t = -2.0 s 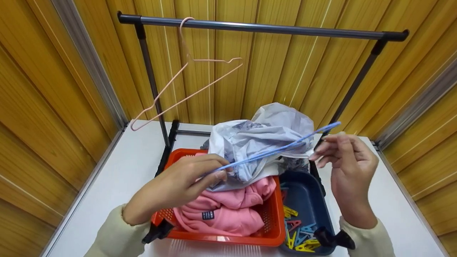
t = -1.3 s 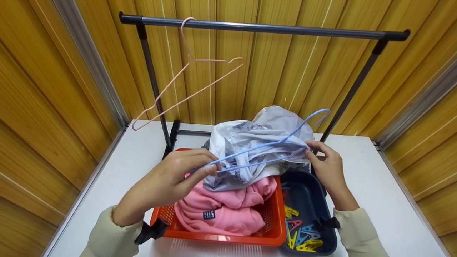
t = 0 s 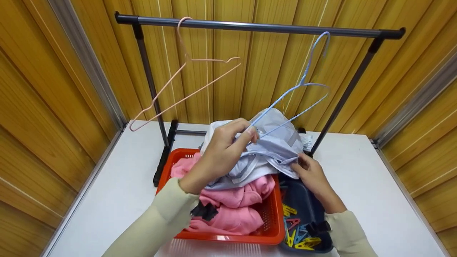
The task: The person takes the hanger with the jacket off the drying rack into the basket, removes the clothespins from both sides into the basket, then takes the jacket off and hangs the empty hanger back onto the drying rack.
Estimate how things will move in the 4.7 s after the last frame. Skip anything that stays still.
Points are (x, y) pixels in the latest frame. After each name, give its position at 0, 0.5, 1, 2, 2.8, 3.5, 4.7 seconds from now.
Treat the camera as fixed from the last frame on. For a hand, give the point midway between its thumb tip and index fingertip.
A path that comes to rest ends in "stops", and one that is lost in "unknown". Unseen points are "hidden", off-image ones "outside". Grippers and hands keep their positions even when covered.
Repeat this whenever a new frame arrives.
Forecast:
light blue wire hanger: (296, 98) (303, 80) (315, 73) (315, 82) stops
white and grey patterned jacket: (262, 150) (261, 153) (251, 151) (255, 149) (261, 147) (259, 152) (252, 157)
left hand: (258, 138) (276, 122) (295, 116) (281, 129) (244, 168) (258, 168) (260, 154)
right hand: (293, 162) (287, 163) (285, 165) (294, 161) (310, 151) (282, 153) unknown

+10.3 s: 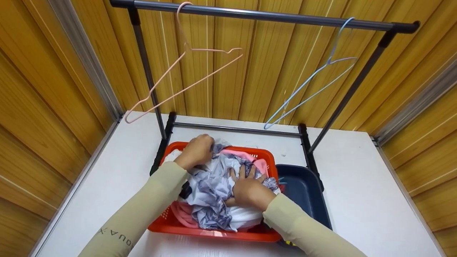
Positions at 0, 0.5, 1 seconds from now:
left hand: (217, 152) (211, 172) (221, 196)

